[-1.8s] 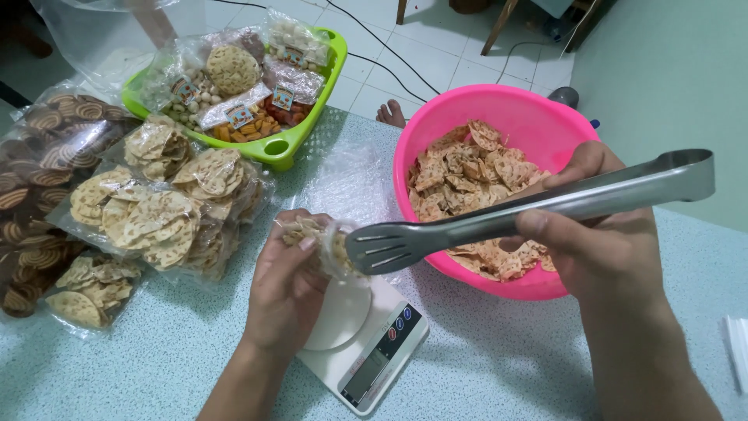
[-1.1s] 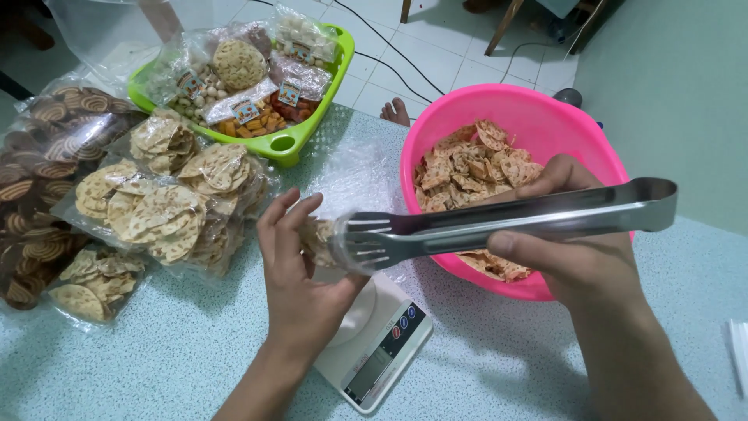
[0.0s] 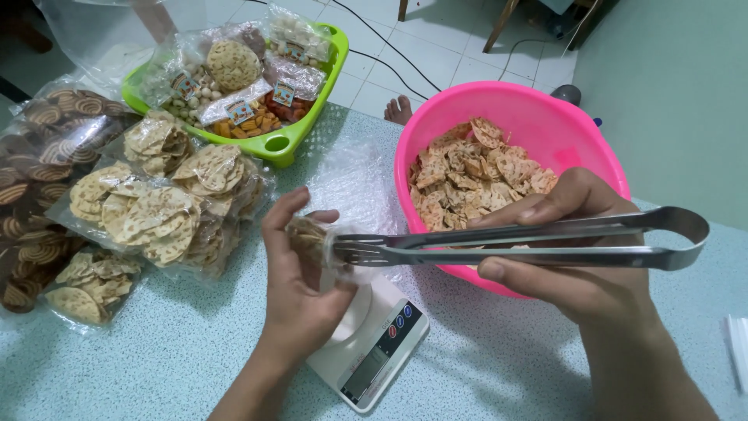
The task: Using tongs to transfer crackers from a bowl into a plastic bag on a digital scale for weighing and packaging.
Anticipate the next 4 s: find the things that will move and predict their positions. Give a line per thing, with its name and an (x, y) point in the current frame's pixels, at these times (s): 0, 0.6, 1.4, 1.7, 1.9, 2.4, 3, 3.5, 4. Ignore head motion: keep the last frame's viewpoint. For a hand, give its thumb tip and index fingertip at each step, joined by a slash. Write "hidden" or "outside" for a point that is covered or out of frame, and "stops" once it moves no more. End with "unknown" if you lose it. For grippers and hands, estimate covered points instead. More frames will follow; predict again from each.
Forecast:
metal tongs: (517, 244) (546, 223) (551, 217) (550, 229) (548, 238) (547, 252) (548, 292) (594, 184) (603, 115)
small clear plastic bag of crackers: (320, 246) (343, 236) (324, 240) (321, 246) (322, 250) (335, 258) (343, 247) (309, 245) (299, 250)
left hand: (347, 266)/(307, 201) (330, 257)/(309, 195) (331, 272)/(319, 212) (322, 261)/(324, 210) (335, 268)/(339, 218) (348, 291)/(354, 235) (335, 275)/(342, 206) (293, 235)/(303, 218) (275, 233)/(289, 211)
right hand: (487, 272)/(532, 227) (533, 243)/(565, 202) (547, 238)/(577, 191) (538, 255)/(575, 203) (525, 266)/(567, 216) (533, 283)/(582, 228) (714, 309)/(588, 328) (653, 229)/(718, 127) (543, 138)/(568, 119)

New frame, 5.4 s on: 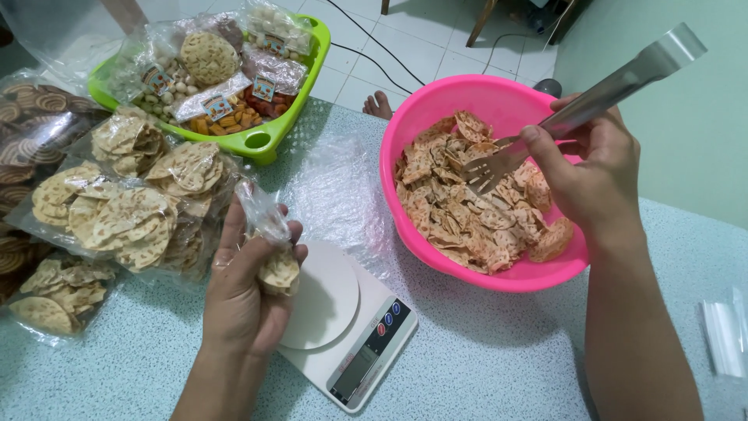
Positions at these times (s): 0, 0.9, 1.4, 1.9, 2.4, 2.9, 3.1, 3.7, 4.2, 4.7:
metal tongs: (584, 109) (582, 108) (583, 108) (583, 107) (583, 108) (584, 109) (585, 106) (562, 127) (624, 105) (604, 110)
small clear plastic bag of crackers: (271, 243) (269, 249) (262, 244) (295, 243) (293, 249) (292, 251) (290, 247) (274, 254) (296, 266) (316, 261)
left hand: (274, 238)/(244, 194) (273, 239)/(243, 194) (257, 236)/(234, 189) (310, 259)/(279, 212) (299, 251)/(283, 235) (288, 237)/(283, 228) (286, 239)/(279, 244) (255, 232)/(257, 209) (277, 248)/(286, 223) (312, 255)/(305, 218)
right hand: (526, 128)/(548, 113) (527, 129)/(547, 112) (526, 130)/(547, 112) (521, 131)/(541, 117) (522, 130)/(544, 114) (523, 131)/(543, 117) (522, 130)/(543, 115) (512, 144)/(512, 132) (564, 110)/(562, 104) (582, 101)/(565, 112)

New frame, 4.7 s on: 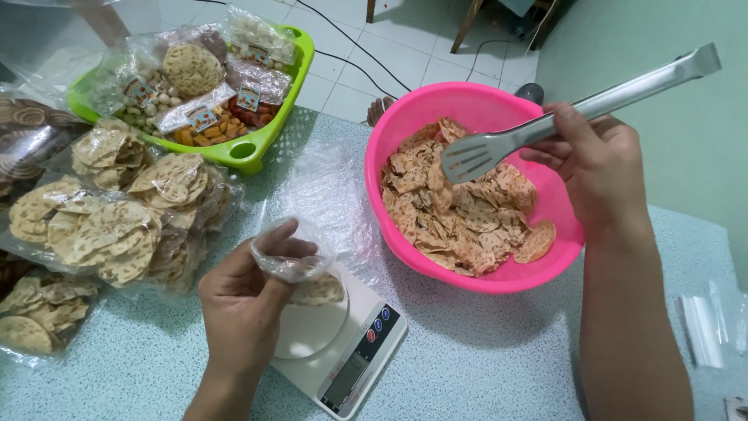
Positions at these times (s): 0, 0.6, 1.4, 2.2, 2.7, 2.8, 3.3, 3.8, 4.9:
metal tongs: (579, 115) (551, 123) (601, 138) (524, 224) (568, 228) (589, 219) (626, 112) (576, 114) (564, 116)
small clear plastic bag of crackers: (303, 269) (305, 275) (331, 284) (349, 305) (362, 312) (364, 309) (312, 299) (312, 276) (274, 283)
round tan cracker: hidden hidden (432, 175) (358, 297) (365, 305) (364, 306) hidden hidden hidden
left hand: (298, 262)/(292, 226) (292, 262)/(291, 228) (334, 283)/(327, 240) (377, 318)/(376, 278) (367, 320)/(374, 288) (358, 317)/(363, 283) (287, 287)/(309, 274) (286, 257)/(296, 249) (280, 258)/(289, 247)
right hand: (557, 107)/(543, 117) (521, 130)/(511, 134) (616, 129)/(601, 104) (471, 270)/(478, 220) (519, 268)/(524, 213) (583, 242)/(574, 190) (588, 110)/(613, 105) (516, 139)/(552, 112) (510, 140)/(530, 123)

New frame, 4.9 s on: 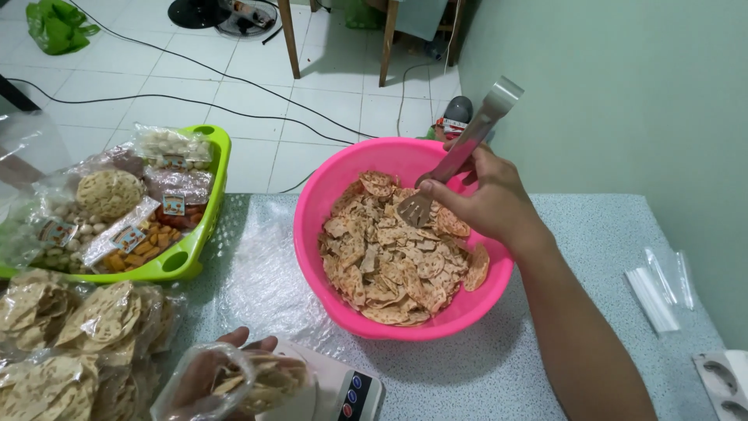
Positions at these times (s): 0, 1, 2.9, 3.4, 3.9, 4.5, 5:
metal tongs: (460, 152) (459, 155) (454, 157) (451, 157) (450, 155) (449, 164) (450, 162)
small clear plastic bag of crackers: (240, 384) (302, 397) hidden hidden hidden (233, 414) (246, 354)
left hand: (238, 357)/(249, 338) (279, 391)/(298, 370) unknown
right hand: (420, 186)/(437, 162) (420, 189)/(433, 171) (415, 204)/(423, 190) (414, 204)/(425, 189) (413, 202)/(424, 187) (415, 214)/(427, 190) (416, 208)/(431, 191)

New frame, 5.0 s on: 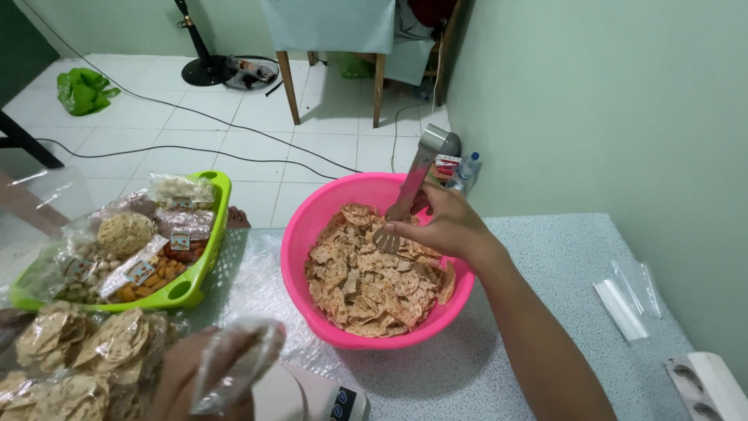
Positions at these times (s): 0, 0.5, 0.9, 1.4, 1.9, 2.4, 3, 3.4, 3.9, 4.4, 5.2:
metal tongs: (411, 187) (411, 186) (413, 186) (431, 179) (429, 195) (426, 224) (441, 211) (450, 222) (398, 270) (404, 263) (385, 259)
small clear plastic bag of crackers: (237, 366) (240, 390) (252, 384) (241, 378) (251, 379) (250, 375) (247, 373) (255, 375) (257, 376) (281, 389) (295, 389)
round tan cracker: (360, 216) (360, 216) (360, 216) (360, 216) (360, 216) (360, 216) (359, 202) (328, 263) (289, 358) (310, 374) hidden
left hand: (243, 354)/(248, 337) (220, 370)/(245, 363) (233, 357)/(247, 347) (220, 356)/(244, 357) (232, 352)/(257, 355) (230, 350)/(256, 352) (227, 353)/(249, 343) (242, 363)/(261, 341) (256, 387)/(266, 355) (292, 405)/(304, 352) (284, 407)/(308, 359)
right hand: (383, 227)/(399, 213) (382, 226)/(397, 213) (382, 227)/(396, 211) (394, 217)/(416, 166) (391, 228)/(405, 192) (391, 242)/(378, 206) (398, 223)/(394, 201) (427, 244)/(407, 218) (377, 308)/(356, 286) (376, 320)/(359, 299) (362, 300)/(347, 292)

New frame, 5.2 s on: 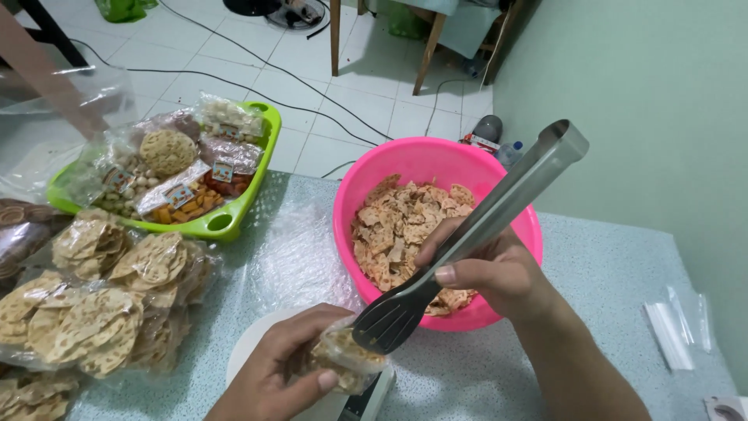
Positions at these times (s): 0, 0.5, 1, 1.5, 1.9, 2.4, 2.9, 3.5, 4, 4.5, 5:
metal tongs: (472, 236) (480, 230) (483, 222) (465, 239) (465, 241) (467, 243) (470, 243) (470, 229) (470, 224) (470, 301) (491, 312)
small clear plastic bag of crackers: (347, 354) (342, 337) (340, 334) (334, 339) (334, 340) (333, 342) (334, 344) (334, 340) (336, 327) (318, 336) (296, 338)
left hand: (337, 372)/(360, 324) (342, 353)/(354, 314) (344, 353)/(351, 321) (346, 358)/(355, 301) (359, 382)/(352, 310) (357, 382)/(351, 317) (358, 384)/(353, 320) (313, 341)/(341, 299) (337, 359)/(337, 299) (329, 330)/(309, 297) (318, 325)/(291, 303)
right hand: (438, 276)/(420, 264) (442, 271)/(421, 248) (447, 257)/(430, 240) (422, 285)/(406, 270) (427, 285)/(409, 268) (430, 292)/(409, 272) (431, 293)/(409, 271) (434, 264)/(419, 247) (432, 265)/(415, 248) (382, 341)/(366, 308) (400, 352)/(382, 297)

